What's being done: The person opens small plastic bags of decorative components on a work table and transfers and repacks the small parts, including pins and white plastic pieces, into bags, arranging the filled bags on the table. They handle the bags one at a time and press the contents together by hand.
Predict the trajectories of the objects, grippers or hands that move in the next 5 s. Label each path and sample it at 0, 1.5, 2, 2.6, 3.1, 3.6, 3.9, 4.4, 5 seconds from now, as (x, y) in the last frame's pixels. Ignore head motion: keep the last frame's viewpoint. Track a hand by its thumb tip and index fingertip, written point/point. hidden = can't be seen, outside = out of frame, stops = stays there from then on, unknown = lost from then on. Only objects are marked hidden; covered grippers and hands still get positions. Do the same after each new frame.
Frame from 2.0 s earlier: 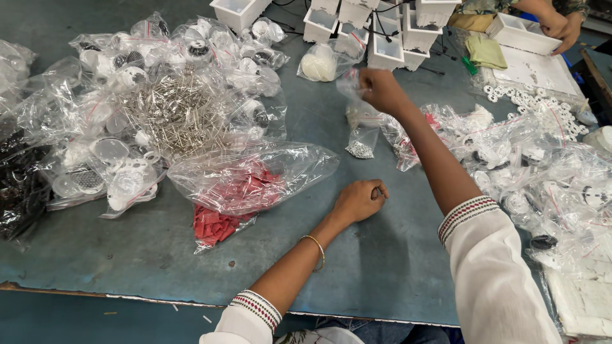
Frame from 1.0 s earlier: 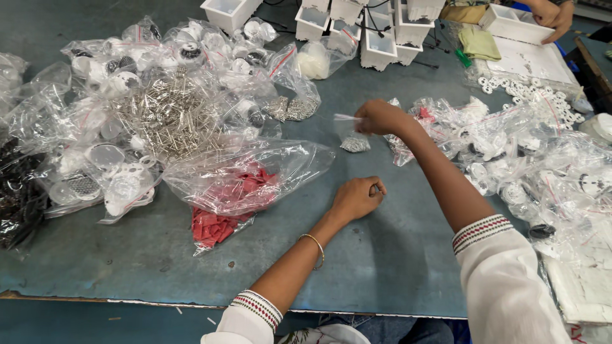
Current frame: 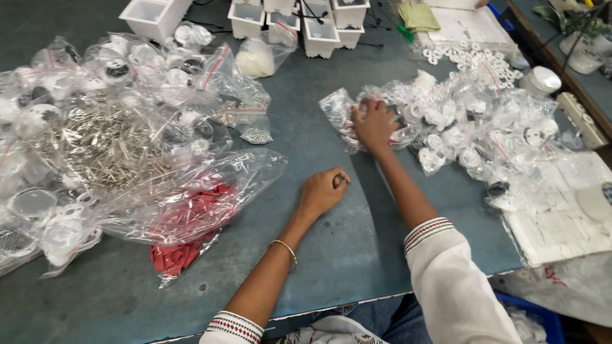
bunch of small bags of red parts and pins: (363, 119) (323, 125) (312, 105) stops
small bag of red parts and pins: hidden (384, 140) (384, 140) (347, 131) stops
small clear bag of pins: hidden hidden hidden hidden (478, 112) (459, 87) (355, 78) (349, 104) (349, 104)
left hand: (344, 184)/(346, 181) (331, 170)/(319, 154) (330, 172)/(320, 153) (330, 173)/(322, 155) (330, 172)/(325, 157) (331, 172)/(325, 157) (331, 173)/(326, 157) (331, 173)/(329, 160) (331, 173)/(331, 164)
right hand: (348, 108)/(362, 97) (319, 154)/(337, 116) (299, 108)/(330, 83) (333, 122)/(355, 99) (468, 114)/(487, 110) (472, 80)/(467, 73) (374, 68)/(366, 59) (366, 125)/(381, 99) (514, 125)/(550, 113)

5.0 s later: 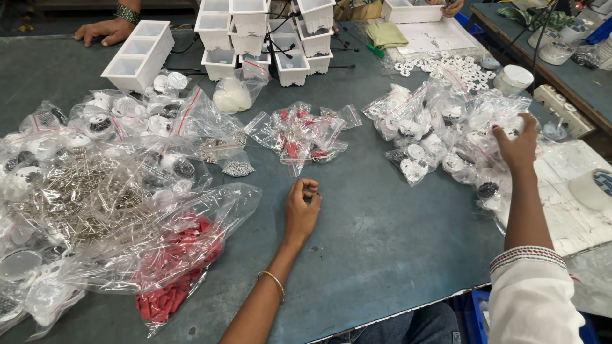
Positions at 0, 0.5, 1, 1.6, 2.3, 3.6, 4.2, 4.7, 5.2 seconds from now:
heap of bags of white and black discs: (455, 131) (455, 134) (452, 139) (435, 145) (419, 142) (419, 148) stops
handful of small bags with red parts: hidden hidden hidden hidden (472, 172) (506, 148) (305, 126) stops
small bags of pins and red pieces: hidden hidden hidden hidden (499, 130) (499, 130) (499, 130) (500, 129) (525, 140)
right hand: (491, 123)/(524, 107) (494, 127)/(537, 123) (467, 146)/(504, 144) (420, 136)/(427, 130) (418, 129)/(437, 120) (501, 136)/(494, 129) (293, 133)/(306, 106) (482, 120)/(496, 92) (487, 146)/(501, 130)

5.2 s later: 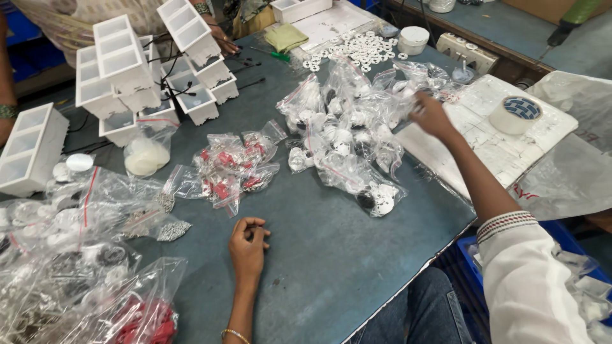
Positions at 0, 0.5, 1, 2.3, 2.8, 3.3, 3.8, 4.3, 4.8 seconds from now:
small bags of pins and red pieces: (432, 96) (447, 96) (434, 85) (234, 150) stops
right hand: (408, 111)/(414, 91) (434, 92)/(453, 87) (443, 65)/(436, 69) (339, 102)/(351, 79) (360, 120)/(373, 105) (374, 88)/(380, 79) (383, 105)/(391, 97) (344, 112)/(352, 95) (345, 115)/(349, 100)

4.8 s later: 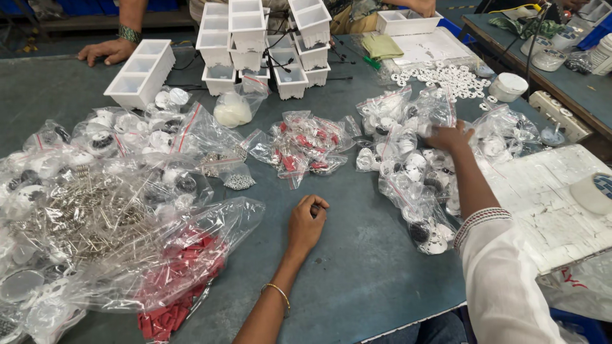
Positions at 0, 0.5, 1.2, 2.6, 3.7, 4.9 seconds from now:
clear bag with mesh disc: hidden hidden (476, 135) (489, 125) (500, 192) (500, 192)
left hand: (322, 209)/(324, 207) (322, 208)/(324, 208) (319, 210)/(322, 208) (317, 211)/(320, 209) (309, 212)/(313, 210) (316, 211)/(319, 209)
right hand: (420, 137)/(428, 124) (443, 106)/(443, 107) (444, 142)/(459, 134) (494, 92)/(488, 93) (506, 144)/(510, 145) (446, 104)/(438, 117)

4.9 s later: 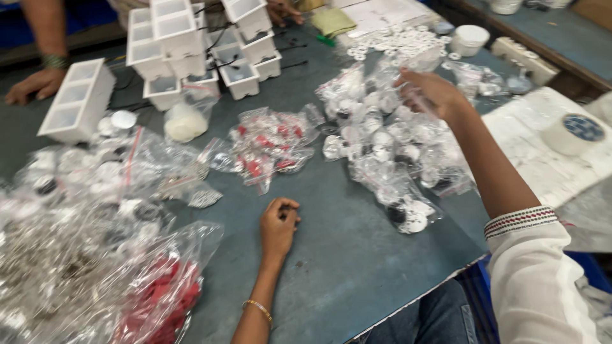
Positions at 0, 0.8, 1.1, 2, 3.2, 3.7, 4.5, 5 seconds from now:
zip bag of white pieces: (475, 81) (475, 81) (475, 81) (497, 65) (408, 70) stops
small zip bag of metal screws: hidden hidden hidden hidden (474, 82) (347, 157) (295, 198) (294, 201)
left hand: (292, 210)/(295, 207) (293, 210)/(296, 208) (290, 211)/(293, 209) (289, 214)/(293, 209) (289, 215)/(293, 211) (306, 208)/(297, 192) (287, 193)/(288, 187) (295, 194)/(290, 188)
right hand: (403, 72)/(399, 86) (334, 83)/(338, 61) (455, 64)/(488, 41) (518, 34)/(517, 31) (463, 70)/(467, 69) (359, 142)/(351, 145) (307, 176)/(304, 174) (303, 184)/(297, 180)

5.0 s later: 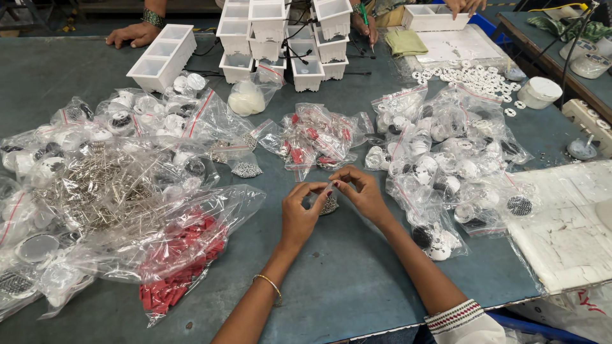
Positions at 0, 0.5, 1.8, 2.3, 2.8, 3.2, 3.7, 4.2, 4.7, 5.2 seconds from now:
left hand: (328, 192)/(325, 184) (329, 196)/(323, 187) (326, 197)/(323, 202) (324, 197)/(321, 202) (329, 200)/(325, 201) (327, 200)/(327, 208) (324, 198)/(317, 201) (311, 189)/(304, 188) (312, 187)/(307, 181) (327, 201)/(313, 178)
right hand: (336, 185)/(332, 180) (333, 185)/(333, 177) (329, 193)/(327, 207) (333, 192)/(328, 202) (336, 195)/(335, 206) (337, 195)/(338, 207) (333, 195)/(340, 208) (335, 204)/(332, 184) (315, 214)/(312, 195) (319, 206)/(315, 195)

